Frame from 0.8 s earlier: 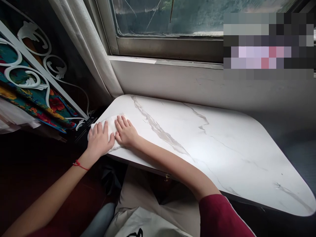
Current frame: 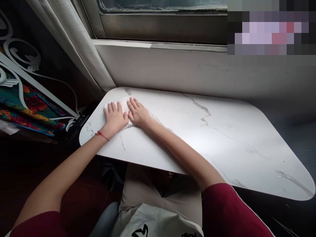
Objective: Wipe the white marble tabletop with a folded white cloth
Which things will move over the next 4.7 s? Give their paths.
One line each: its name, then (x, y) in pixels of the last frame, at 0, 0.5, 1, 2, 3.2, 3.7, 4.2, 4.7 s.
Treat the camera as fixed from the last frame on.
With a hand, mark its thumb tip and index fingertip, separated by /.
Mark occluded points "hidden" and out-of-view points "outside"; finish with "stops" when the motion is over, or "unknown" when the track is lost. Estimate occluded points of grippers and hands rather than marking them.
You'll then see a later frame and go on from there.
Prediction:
folded white cloth: (125, 111) (136, 95) (137, 96) (148, 144) (163, 112) (165, 97) (166, 99) (183, 138)
left hand: (125, 113)/(118, 102) (138, 95)/(132, 87) (137, 94)/(132, 87) (144, 143)/(145, 126) (162, 111)/(160, 99) (166, 96)/(163, 88) (167, 99)/(163, 89) (189, 140)/(183, 121)
right hand: (129, 112)/(128, 102) (141, 95)/(140, 88) (142, 95)/(140, 88) (156, 160)/(155, 140) (165, 114)/(170, 102) (167, 99)/(171, 90) (169, 103)/(172, 93) (193, 142)/(193, 124)

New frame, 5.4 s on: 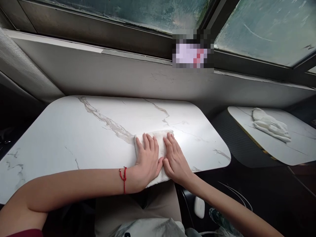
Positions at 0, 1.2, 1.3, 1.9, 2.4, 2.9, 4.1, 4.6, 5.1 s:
folded white cloth: (157, 155) (159, 106) (159, 107) (174, 127) (195, 155) (192, 142) (187, 107) stops
left hand: (160, 157)/(157, 139) (161, 104)/(154, 96) (161, 105)/(154, 96) (180, 123)/(173, 117) (200, 156)/(196, 137) (198, 144)/(197, 130) (192, 103)/(191, 101) stops
right hand: (166, 156)/(163, 138) (163, 105)/(164, 97) (163, 106)/(165, 97) (181, 126)/(175, 115) (185, 165)/(203, 141) (186, 150)/(197, 131) (186, 110)/(189, 101) stops

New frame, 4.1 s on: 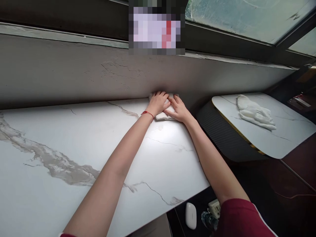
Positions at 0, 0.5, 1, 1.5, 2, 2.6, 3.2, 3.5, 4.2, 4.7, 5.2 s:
folded white cloth: (164, 107) (165, 107) (164, 108) (183, 135) (189, 167) (180, 148) (149, 118) (141, 114) (137, 113) (129, 140) (124, 189)
left hand: (169, 102)/(168, 98) (168, 102)/(168, 100) (169, 104)/(168, 99) (189, 133)/(187, 122) (195, 168)/(194, 150) (182, 146)/(182, 132) (149, 115)/(146, 105) (143, 108)/(138, 102) (136, 105)/(132, 102) (126, 136)/(123, 125) (124, 183)/(122, 158)
right hand: (163, 111)/(166, 98) (164, 112)/(164, 99) (164, 114)/(167, 101) (182, 146)/(187, 127) (185, 184)/(190, 159) (168, 157)/(179, 135) (142, 126)/(147, 107) (140, 121)/(139, 103) (133, 117)/(136, 102) (127, 149)/(129, 127) (119, 201)/(123, 167)

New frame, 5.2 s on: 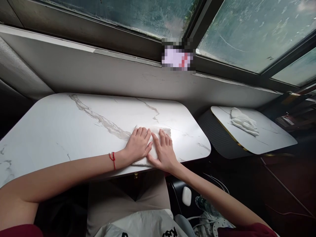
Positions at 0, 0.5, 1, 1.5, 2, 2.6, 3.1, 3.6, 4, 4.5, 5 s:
folded white cloth: (151, 146) (147, 145) (135, 127) (127, 110) (119, 106) (119, 107) (117, 111) (103, 138) (93, 159) (87, 128) (80, 109)
left hand: (152, 141)/(150, 130) (150, 144)/(148, 124) (138, 124)/(138, 114) (124, 110)/(124, 102) (118, 105)/(116, 98) (119, 108)/(116, 99) (117, 112)/(113, 103) (99, 143)/(97, 129) (92, 169)/(84, 150) (83, 130)/(77, 120) (78, 111)/(74, 103)
right hand: (148, 153)/(152, 133) (138, 158)/(146, 132) (132, 134)/(136, 117) (121, 116)/(125, 103) (117, 112)/(119, 99) (118, 114)/(117, 101) (118, 118)/(115, 104) (100, 155)/(97, 129) (90, 184)/(83, 150) (85, 140)/(80, 119) (78, 117)/(76, 102)

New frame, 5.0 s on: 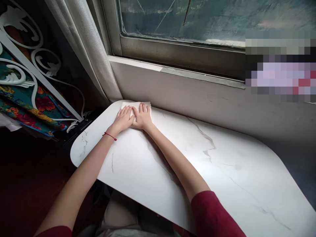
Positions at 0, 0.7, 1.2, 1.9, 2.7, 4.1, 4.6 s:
folded white cloth: (135, 114) (123, 108) (120, 114) (94, 147) (123, 142) (144, 115) (139, 151)
left hand: (133, 115)/(132, 107) (120, 111)/(120, 104) (117, 117)/(117, 110) (97, 159)/(92, 146) (126, 152)/(118, 136) (145, 119)/(143, 114) (144, 164)/(141, 149)
right hand: (131, 120)/(134, 107) (121, 112)/(123, 102) (117, 120)/(119, 108) (93, 164)/(93, 140) (121, 156)/(119, 135) (142, 123)/(145, 108) (136, 168)/(139, 142)

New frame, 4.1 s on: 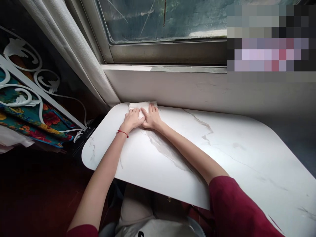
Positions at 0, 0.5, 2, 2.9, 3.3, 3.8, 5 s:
folded white cloth: (143, 114) (142, 146) (169, 114) (176, 136) (190, 167) (211, 145) (213, 124)
left hand: (144, 117)/(141, 113) (149, 157)/(144, 144) (175, 119)/(167, 107) (182, 148)/(177, 127) (198, 191)/(197, 156) (215, 160)/(213, 135) (221, 126)/(215, 120)
right hand: (141, 122)/(142, 108) (142, 162)/(142, 138) (171, 123)/(169, 109) (175, 150)/(177, 130) (191, 186)/(195, 159) (209, 161)/(212, 138) (211, 133)/(215, 119)

